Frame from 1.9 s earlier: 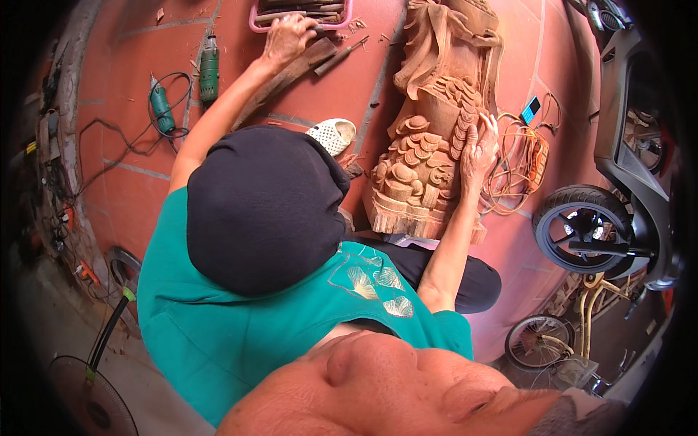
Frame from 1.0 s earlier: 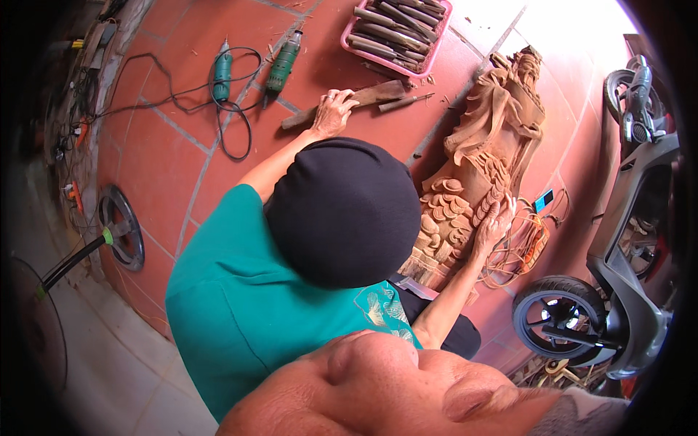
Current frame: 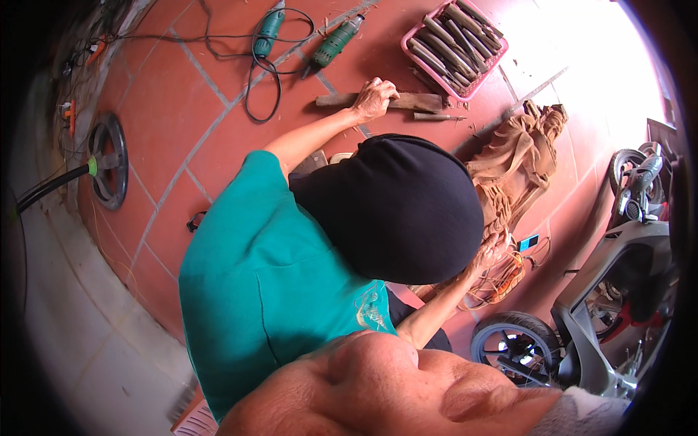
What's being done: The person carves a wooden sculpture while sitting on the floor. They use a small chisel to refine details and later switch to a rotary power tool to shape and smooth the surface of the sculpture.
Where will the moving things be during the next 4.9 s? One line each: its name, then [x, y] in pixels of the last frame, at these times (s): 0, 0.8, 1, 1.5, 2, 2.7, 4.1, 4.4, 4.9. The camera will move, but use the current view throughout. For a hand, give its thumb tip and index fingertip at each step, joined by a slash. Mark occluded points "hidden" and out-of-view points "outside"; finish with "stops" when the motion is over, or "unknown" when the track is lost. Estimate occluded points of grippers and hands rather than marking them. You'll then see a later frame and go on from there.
large green rotary tool with a metal collar: [335, 44] [348, 34] [330, 30] [328, 34] [355, 54] [423, 175] [443, 183] stops
left hand: [386, 99]/[395, 99] [350, 47]/[343, 25] [340, 43]/[324, 9] [331, 42]/[326, 15] [350, 67]/[352, 49] [397, 176]/[434, 164] [402, 160]/[435, 155] [402, 156]/[433, 153] [402, 164]/[429, 157]
right hand: [496, 233]/[506, 228] [494, 238]/[503, 233] [493, 229]/[504, 225] [491, 227]/[503, 225] [503, 237]/[514, 237] [420, 173]/[416, 153] [453, 189]/[449, 179] [452, 190]/[450, 181] [444, 185]/[447, 175]

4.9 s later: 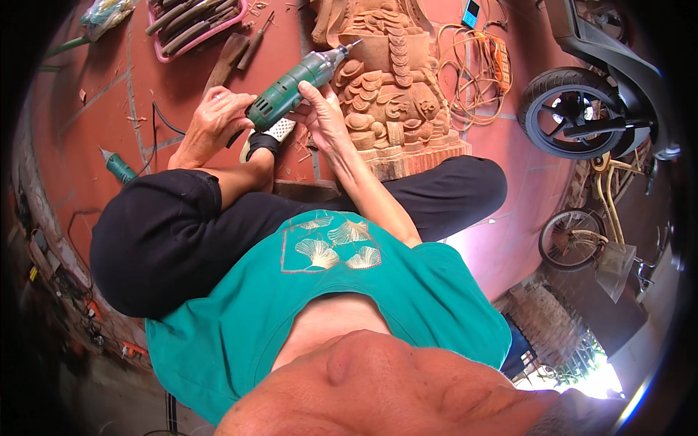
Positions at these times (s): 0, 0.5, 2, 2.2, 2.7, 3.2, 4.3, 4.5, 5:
large green rotary tool with a metal collar: [292, 89] [278, 96] [296, 96] [296, 93] [298, 91] [296, 94] [289, 101] stops
left hand: [253, 124]/[256, 94] [258, 136]/[261, 82] [270, 124]/[280, 83] [271, 120]/[281, 78] [272, 118]/[282, 76] [272, 121]/[282, 78] [267, 126]/[277, 85] stops
right hand: [302, 85]/[307, 68] [268, 107]/[276, 87] [294, 93]/[296, 88] [297, 88]/[296, 84] [300, 87]/[297, 84] [299, 89]/[296, 86] [291, 98]/[291, 93] stops

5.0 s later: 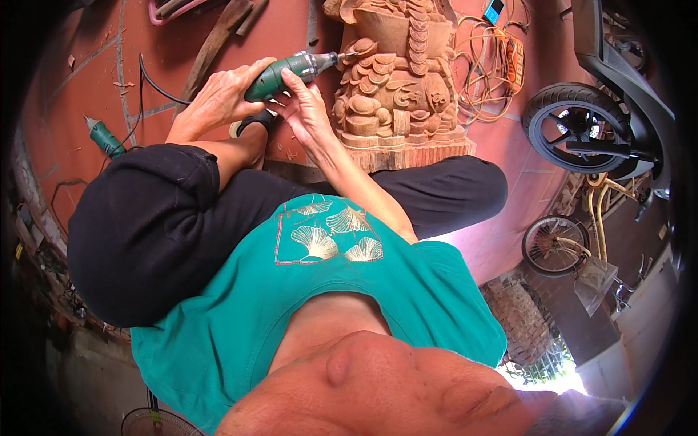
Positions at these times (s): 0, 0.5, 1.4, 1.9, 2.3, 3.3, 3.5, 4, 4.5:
left hand: [257, 100]/[273, 57] [255, 101]/[271, 59] [259, 94]/[273, 54] [258, 97]/[271, 56] [255, 101]/[269, 58] [271, 103]/[272, 60] stops

